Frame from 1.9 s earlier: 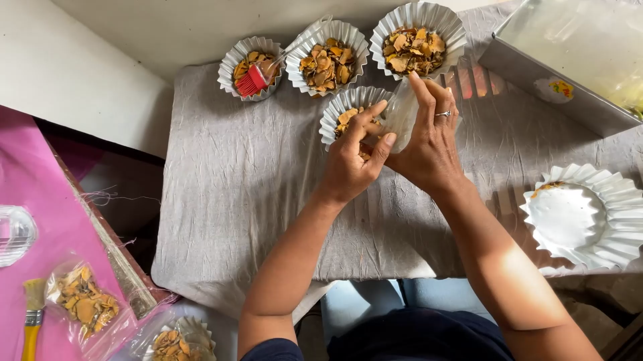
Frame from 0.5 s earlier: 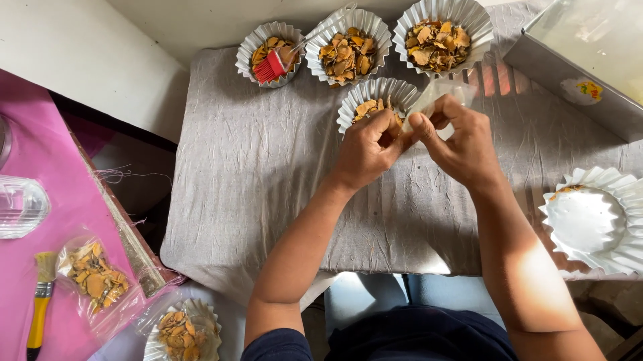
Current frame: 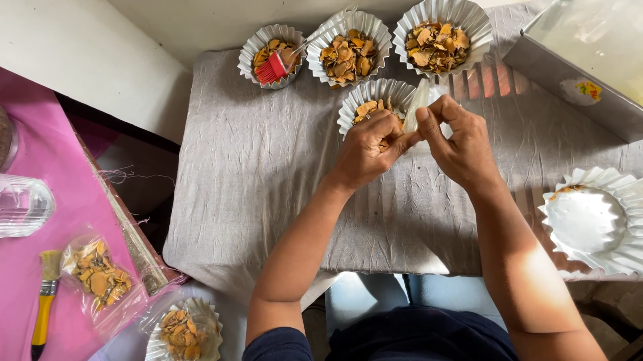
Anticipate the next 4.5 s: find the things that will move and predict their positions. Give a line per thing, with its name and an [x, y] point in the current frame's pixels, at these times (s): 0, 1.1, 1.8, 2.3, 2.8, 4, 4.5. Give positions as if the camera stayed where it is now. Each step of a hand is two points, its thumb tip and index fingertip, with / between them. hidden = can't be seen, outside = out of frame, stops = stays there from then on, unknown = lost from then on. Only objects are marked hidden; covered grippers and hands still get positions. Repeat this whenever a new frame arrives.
clear plastic bag: [422, 106] [411, 121] [444, 99] [432, 108] [432, 110] [414, 117] [416, 113]
bunch of dried orange-brown slices: [375, 113] [375, 113] [382, 127] [387, 139] [383, 136] [377, 116] [383, 115]
left hand: [417, 134]/[396, 148] [398, 144]/[405, 110] [371, 118]/[379, 105] [378, 155]/[382, 129] [373, 121]/[379, 113] [387, 113]/[370, 80] [381, 111]/[375, 77]
right hand: [419, 109]/[421, 133] [390, 160]/[413, 83] [422, 129]/[447, 74] [418, 136]/[435, 81] [415, 138]/[432, 83] [397, 151]/[417, 83] [390, 150]/[420, 80]

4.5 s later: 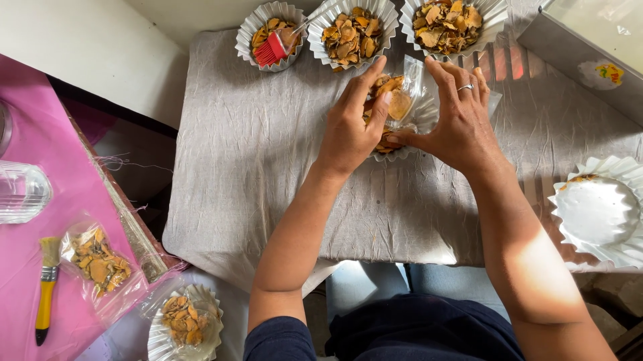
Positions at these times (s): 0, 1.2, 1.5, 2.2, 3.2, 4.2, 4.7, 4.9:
clear plastic bag: [422, 98] [460, 82] [444, 89] [442, 92] [424, 103] [426, 91] [429, 99] [415, 74]
bunch of dried orange-brown slices: [388, 100] [394, 122] [397, 121] [385, 108] [386, 103] [409, 98] [424, 116] [413, 91]
left hand: [386, 95]/[380, 59] [400, 110]/[395, 87] [401, 147]/[400, 101] [394, 111]/[393, 92] [403, 106]/[393, 87] [419, 123]/[396, 81] [412, 120]/[416, 102] [377, 93]/[385, 88]
right hand: [394, 138]/[427, 62] [422, 103]/[474, 46] [418, 125]/[451, 47] [420, 128]/[444, 51] [398, 140]/[420, 63] [402, 120]/[448, 46] [398, 120]/[444, 51] [397, 134]/[468, 39]

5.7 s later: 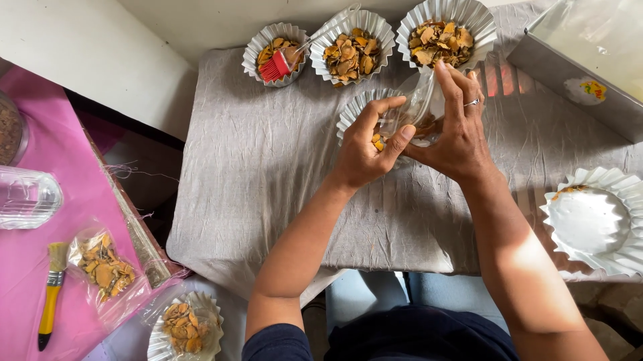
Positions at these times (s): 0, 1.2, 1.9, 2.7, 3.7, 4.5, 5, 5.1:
clear plastic bag: [418, 110] [437, 101] [427, 105] [417, 115] [422, 109] [445, 102] [443, 96] [442, 94]
bunch of dried orange-brown slices: [422, 128] [402, 137] [397, 137] [380, 109] [401, 120] [438, 106] [445, 108] [445, 105]
left hand: [408, 132]/[402, 101] [401, 153]/[399, 119] [393, 138]/[394, 130] [397, 109]/[383, 96] [390, 114]/[405, 96] [381, 107]/[385, 86] [391, 158]/[408, 142] [384, 153]/[390, 147]
right hand: [395, 131]/[438, 67] [422, 125]/[449, 62] [415, 133]/[439, 67] [415, 143]/[418, 72] [412, 142]/[429, 68] [407, 134]/[467, 55] [414, 122]/[469, 55] [416, 122]/[466, 54]

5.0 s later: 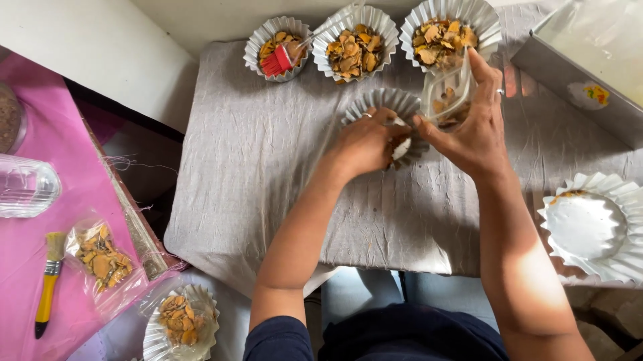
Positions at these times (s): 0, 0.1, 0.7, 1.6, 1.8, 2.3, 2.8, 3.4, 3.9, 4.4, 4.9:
clear plastic bag: [446, 94] [445, 92] [440, 96] [434, 102] [431, 104] [434, 107] [441, 96] stops
bunch of dried orange-brown slices: [448, 106] [447, 103] [442, 106] [442, 115] [440, 115] [436, 120] [442, 104] stops
left hand: [391, 155]/[410, 139] [384, 150]/[391, 144] [368, 137]/[382, 133] [367, 130]/[388, 127] [384, 117]/[387, 105] [424, 87]/[421, 72] [404, 91]/[416, 74] [371, 130]/[392, 102] [382, 139]/[403, 117] [400, 137]/[407, 116] [389, 142]/[403, 114]
right hand: [416, 120]/[474, 52] [418, 119]/[471, 51] [417, 123]/[459, 55] [421, 131]/[448, 63] [418, 136]/[444, 64] [410, 136]/[442, 69] [417, 123]/[464, 59] stops

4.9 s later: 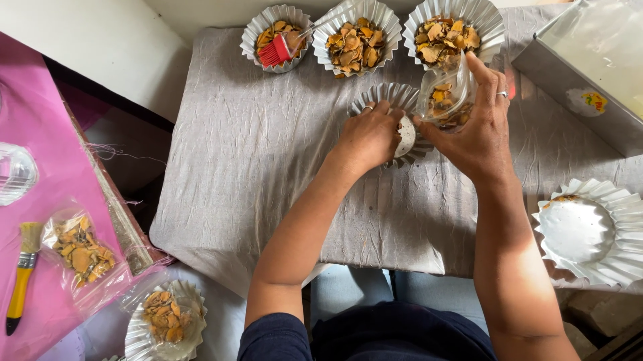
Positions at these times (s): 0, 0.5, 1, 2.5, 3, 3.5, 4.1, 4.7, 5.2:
left hand: [386, 142]/[401, 114] [377, 132]/[399, 122] [435, 89]/[439, 65] [390, 150]/[397, 118] [409, 133]/[406, 121] [367, 122]/[383, 108] [385, 121]/[396, 111] [395, 139]/[394, 121] [389, 125]/[397, 125]

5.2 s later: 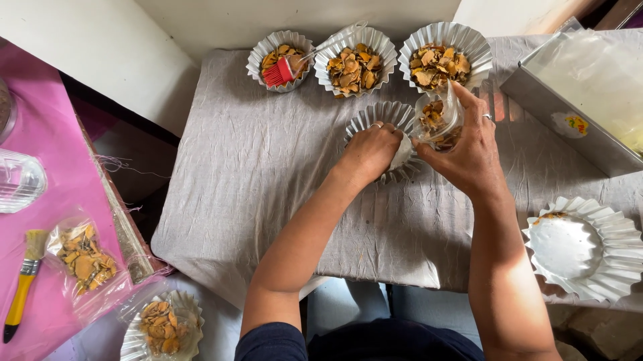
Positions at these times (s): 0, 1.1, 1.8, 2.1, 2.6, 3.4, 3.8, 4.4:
clear plastic bag: [438, 118] [441, 124] [438, 120] [437, 118] [435, 121] [433, 124] [416, 118] [433, 109]
bunch of dried orange-brown slices: [436, 122] [438, 126] [436, 125] [435, 123] [435, 125] [431, 127] [417, 125] [433, 115]
left hand: [386, 143]/[393, 143] [426, 106]/[444, 96] [376, 149]/[390, 148] [370, 164]/[379, 162] [379, 143]/[384, 140] [390, 116]/[387, 119] [387, 142]/[383, 142] [380, 154]/[384, 150]
right hand: [415, 147]/[456, 83] [417, 149]/[448, 89] [416, 147]/[453, 89] [415, 145]/[452, 87] [416, 144]/[451, 87] [408, 147]/[447, 87] [389, 137]/[441, 83] [405, 127]/[463, 73]

